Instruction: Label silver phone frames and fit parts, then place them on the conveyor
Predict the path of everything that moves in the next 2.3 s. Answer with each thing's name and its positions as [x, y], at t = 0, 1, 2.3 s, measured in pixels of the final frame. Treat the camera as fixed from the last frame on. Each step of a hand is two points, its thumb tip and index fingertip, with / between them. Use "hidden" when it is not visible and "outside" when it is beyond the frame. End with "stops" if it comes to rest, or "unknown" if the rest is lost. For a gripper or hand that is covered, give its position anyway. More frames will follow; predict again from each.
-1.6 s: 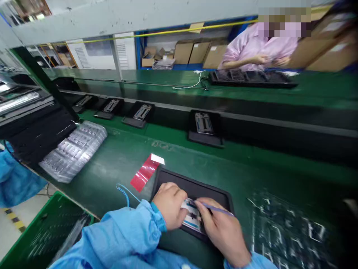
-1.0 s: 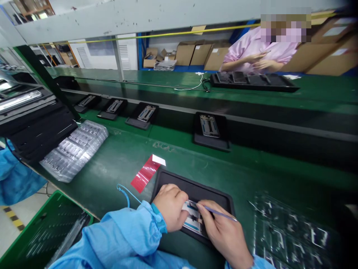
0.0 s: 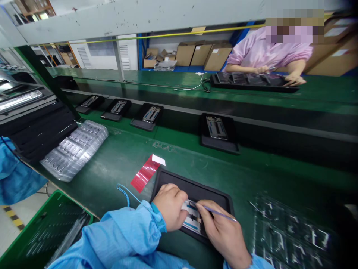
purple tweezers: [216, 212] [208, 205] [214, 200]
right hand: [198, 206]/[194, 204] [195, 201]/[191, 199] [201, 199]/[198, 199]

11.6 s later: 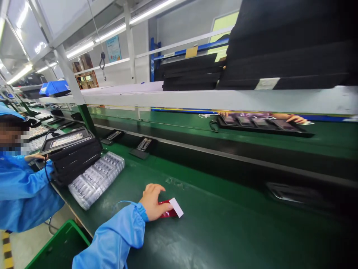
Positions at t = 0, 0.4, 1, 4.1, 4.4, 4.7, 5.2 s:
purple tweezers: hidden hidden [196, 202] hidden [247, 253] [221, 211] [237, 242]
red label sheet with white end: [169, 209] [170, 213] [173, 222] outside outside [151, 251] [164, 219]
left hand: [169, 207]/[166, 192] [178, 212]/[178, 196] [183, 206]/[177, 198] [213, 261]/[205, 255] [203, 248]/[197, 245] [155, 216]/[153, 217] [173, 196]/[169, 192]

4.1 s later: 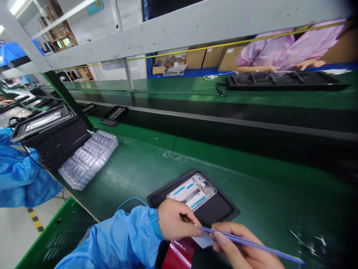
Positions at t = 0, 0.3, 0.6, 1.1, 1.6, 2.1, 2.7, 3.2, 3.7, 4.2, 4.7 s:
purple tweezers: hidden [251, 229] [223, 185] [239, 215] [203, 194] [203, 196] [209, 203] outside [311, 219] [336, 230] [308, 245]
red label sheet with white end: [183, 250] [183, 248] [145, 226] [160, 193] [153, 192] [153, 193] [154, 191] [152, 186] stops
black foam tray: [193, 205] [193, 205] [193, 205] [193, 205] [193, 205] [193, 205] [193, 205] [193, 205] [220, 243] [214, 242] [212, 237]
silver phone frame: [192, 194] [192, 194] [192, 194] [192, 194] [192, 194] [192, 194] [192, 194] [192, 194] [230, 240] [229, 258] outside
left hand: [211, 239]/[202, 228] [200, 225]/[194, 219] [149, 195]/[147, 196] [169, 171]/[166, 168] [159, 170]/[156, 164] [160, 170]/[156, 165] [160, 169]/[156, 165] [162, 181]/[161, 173] [198, 250]/[199, 246] [197, 248]/[193, 246] [214, 237]/[219, 229]

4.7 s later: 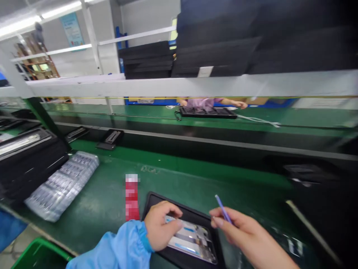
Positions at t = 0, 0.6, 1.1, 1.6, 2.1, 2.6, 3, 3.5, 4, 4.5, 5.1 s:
purple tweezers: [223, 210] [187, 220] [207, 221] [187, 227] [187, 231] [186, 235] [186, 237] [193, 233] [188, 223] [194, 238] [187, 235]
silver phone frame: [189, 238] [180, 235] [189, 236] [187, 241] [186, 240] [185, 240] [185, 240] [186, 238] [183, 238] [184, 239] [185, 241]
small flex cable part: [213, 218] [181, 225] [184, 224] [182, 221] [182, 222] [183, 222] [183, 222] [182, 223] [182, 222] [182, 222] hidden
left hand: [178, 224]/[181, 217] [174, 225]/[171, 217] [184, 233]/[179, 211] [184, 247]/[180, 219] [184, 249]/[180, 218] [183, 251]/[179, 220] [184, 250]/[179, 220] [183, 244]/[179, 218] [180, 226]/[180, 225] [180, 229]/[178, 222] [180, 234]/[178, 222]
right hand: [204, 217]/[201, 217] [177, 228]/[175, 217] [202, 223]/[197, 218] [193, 226]/[185, 222] [192, 224]/[185, 222] [195, 230]/[187, 224] [196, 234]/[187, 224] [194, 226]/[187, 222] [180, 219]/[179, 225] [190, 229]/[184, 223] [194, 226]/[185, 222]

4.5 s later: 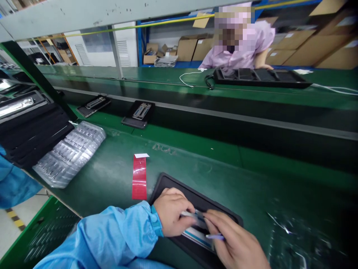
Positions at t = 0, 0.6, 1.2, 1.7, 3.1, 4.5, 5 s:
purple tweezers: [215, 237] [203, 227] [202, 226] [203, 231] [239, 225] [237, 235] [203, 221]
black foam tray: [195, 223] [195, 223] [195, 223] [195, 223] [195, 223] [195, 223] [207, 195]
silver phone frame: [199, 230] [199, 230] [199, 230] [199, 230] [203, 231] [204, 230] [210, 200]
small flex cable part: [199, 214] hidden hidden [198, 213] [206, 218] [205, 217] hidden
left hand: [196, 222]/[194, 213] [194, 226]/[194, 213] [194, 226]/[193, 213] [191, 224]/[191, 214] [196, 230]/[194, 217] [195, 230]/[193, 217] [150, 186]/[150, 184]
right hand: [211, 226]/[202, 217] [215, 221]/[202, 212] [212, 224]/[202, 214] [212, 230]/[203, 215] [216, 219]/[212, 217] [219, 227]/[215, 224] [222, 205]/[208, 197]

